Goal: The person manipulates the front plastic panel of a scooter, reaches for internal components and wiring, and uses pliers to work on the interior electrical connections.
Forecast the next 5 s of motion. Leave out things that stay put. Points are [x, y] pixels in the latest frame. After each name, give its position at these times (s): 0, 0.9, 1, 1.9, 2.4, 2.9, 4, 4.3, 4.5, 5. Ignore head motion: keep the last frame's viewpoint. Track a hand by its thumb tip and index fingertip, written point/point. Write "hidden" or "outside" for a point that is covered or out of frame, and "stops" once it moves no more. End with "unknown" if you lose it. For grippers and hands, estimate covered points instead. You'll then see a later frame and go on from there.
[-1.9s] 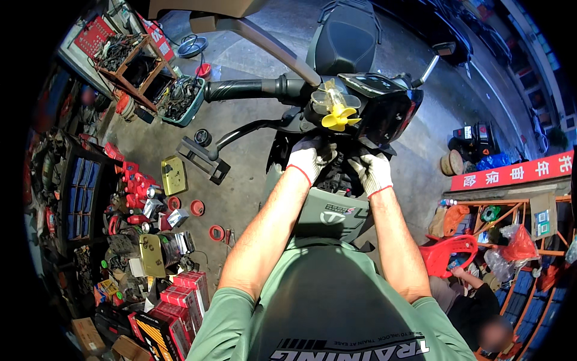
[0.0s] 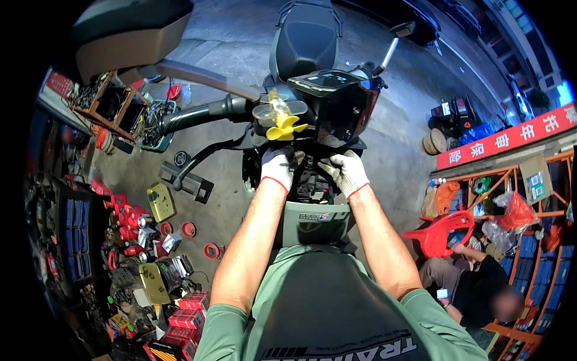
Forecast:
left hand: [288, 148]/[286, 143] [292, 147]/[294, 141] [295, 144]/[298, 139] [295, 140]/[300, 136] [288, 144]/[297, 141] [279, 147]/[290, 146] [277, 128]/[289, 124] [288, 133]/[293, 130] [280, 131]/[291, 129] [274, 133]/[287, 131]
right hand: [333, 157]/[342, 156] [342, 142]/[330, 135] [345, 141]/[334, 135] [339, 141]/[332, 135] [343, 143]/[331, 136] [337, 136]/[330, 134] [335, 134]/[323, 126] [336, 134]/[323, 125] stops

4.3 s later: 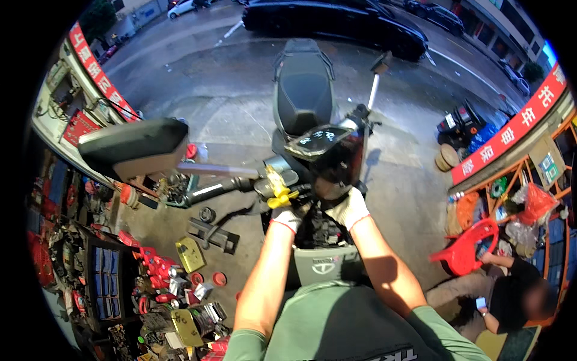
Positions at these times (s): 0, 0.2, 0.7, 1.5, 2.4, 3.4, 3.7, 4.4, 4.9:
gray-green scooter front panel: [323, 265] [323, 265] [323, 265] [315, 264] [318, 265] [319, 262] [317, 261] [307, 283] [307, 274]
black forked plastic cover: hidden hidden hidden hidden hidden [337, 215] [346, 259] [334, 271] [344, 275]
left hand: [299, 187]/[304, 183] [292, 186]/[302, 183] [287, 189]/[298, 185] [260, 216]/[263, 211] [274, 221]/[274, 212] [273, 225]/[275, 229] [274, 226]/[276, 230] [272, 253]/[275, 254] [260, 268]/[257, 261]
right hand: [341, 183]/[328, 176] [341, 182]/[327, 173] [344, 183]/[328, 176] [350, 186]/[333, 185] [335, 202]/[331, 197] [349, 208]/[345, 209] [343, 244]/[341, 241] [335, 289]/[334, 285] [332, 289]/[332, 283]

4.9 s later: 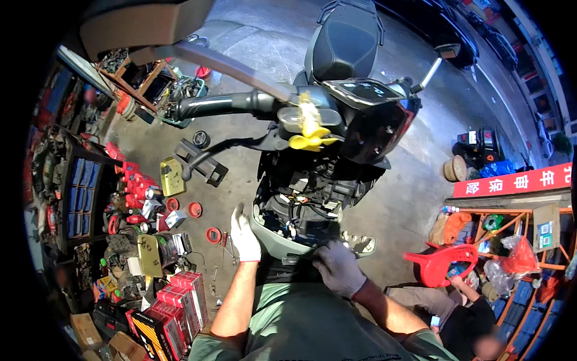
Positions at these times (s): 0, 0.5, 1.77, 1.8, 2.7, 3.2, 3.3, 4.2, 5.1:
black forked plastic cover: [335, 251] [337, 254] [229, 273] [229, 272] [198, 225] [188, 216] [186, 215] [179, 217] [184, 208]
red-handled screwdriver: [224, 245] [224, 245] [224, 245] [224, 245] hidden hidden hidden [227, 242] [210, 209]
left hand: [243, 216]/[242, 206] [247, 237]/[238, 229] [225, 274]/[230, 271] [225, 273]/[230, 271] [199, 226]/[200, 226] [189, 216]/[190, 215] [187, 215]/[188, 214] [177, 218]/[178, 216] [182, 211]/[185, 211]
right hand: [318, 263]/[320, 256] [331, 260]/[330, 256] [244, 272]/[241, 273] [243, 272]/[241, 273] [232, 240]/[234, 240] [212, 211]/[212, 212] [210, 210]/[210, 211] [232, 238]/[237, 239] [228, 208]/[228, 210]

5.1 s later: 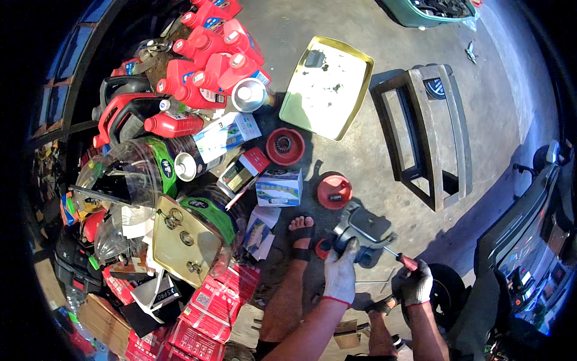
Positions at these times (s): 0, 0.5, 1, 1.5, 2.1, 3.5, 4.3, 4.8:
black forked plastic cover: [361, 235] [356, 234] [346, 224] [346, 218] [349, 218] [352, 222] [357, 251] [422, 353]
red-handled screwdriver: [397, 255] [340, 216] [374, 121] [360, 108] [348, 98] [356, 117] [439, 266] outside
left hand: [354, 240]/[353, 237] [358, 237]/[358, 233] [349, 229]/[353, 224] [348, 223]/[354, 218] [357, 226]/[361, 222] [353, 229]/[358, 225] [352, 255]/[351, 248] [420, 355]/[422, 348]
right hand: [418, 264]/[413, 266] [362, 259]/[360, 252] [366, 124]/[363, 123] [351, 105]/[352, 105] [335, 94]/[337, 89] [341, 104]/[336, 102] [430, 268]/[420, 255] outside

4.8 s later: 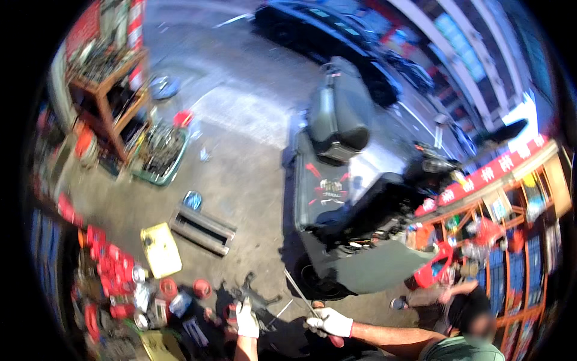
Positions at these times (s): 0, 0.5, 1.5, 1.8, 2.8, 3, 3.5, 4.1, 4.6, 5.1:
black forked plastic cover: [250, 298] [411, 268] [419, 222] [412, 223] [409, 208] [409, 207] [413, 207] [411, 208] [409, 206] [407, 206]
red-handled screwdriver: [316, 314] [427, 284] [432, 236] [424, 233] [413, 217] [411, 216] [419, 216] stops
left hand: [247, 299]/[248, 296] [414, 271]/[407, 265] [417, 220]/[415, 220] [408, 215]/[405, 214] [411, 197]/[408, 194] [414, 196]/[410, 194] [415, 195]/[412, 194] [412, 196]/[406, 194] [409, 195]/[404, 193] [403, 193]/[400, 197]
right hand: [306, 321]/[306, 324] [422, 288]/[417, 286] [428, 228]/[427, 230] [420, 224]/[418, 224] [411, 204]/[410, 207] [410, 204]/[409, 207] [417, 204]/[418, 207] stops

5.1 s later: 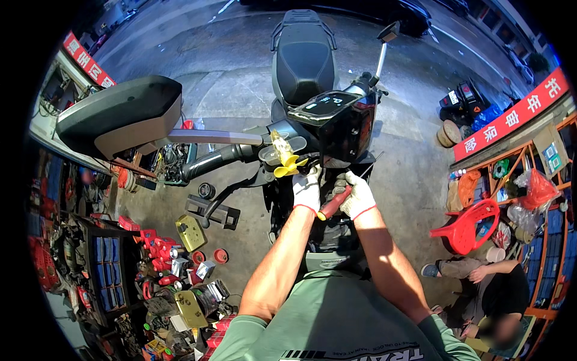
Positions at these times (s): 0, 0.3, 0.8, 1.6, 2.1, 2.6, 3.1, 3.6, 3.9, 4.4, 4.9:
black forked plastic cover: [329, 179] [326, 179] [326, 182] [330, 181] [334, 173] [337, 177] [332, 176] [308, 165] [311, 157] [313, 161] [314, 162]
red-handled screwdriver: [350, 188] [348, 186] [347, 192] [353, 201] [370, 208] [369, 209] [370, 215] [358, 241] [381, 247] stops
left hand: [316, 164]/[320, 168] [314, 167]/[313, 170] [315, 164]/[316, 163] [314, 160]/[322, 157] [316, 162]/[326, 157] [332, 164]/[340, 156] [317, 155]/[323, 151] [305, 150]/[315, 144] [307, 148]/[317, 143] [313, 152]/[319, 150] [314, 156]/[317, 154]
right hand: [347, 170]/[343, 175] [346, 170]/[343, 175] [344, 176]/[343, 177] [352, 184]/[346, 180] [367, 192]/[361, 184] [363, 191]/[359, 186] [366, 198]/[362, 192] [355, 230]/[351, 227] [377, 244]/[373, 238] [382, 244]/[380, 237] [379, 246]/[379, 238]

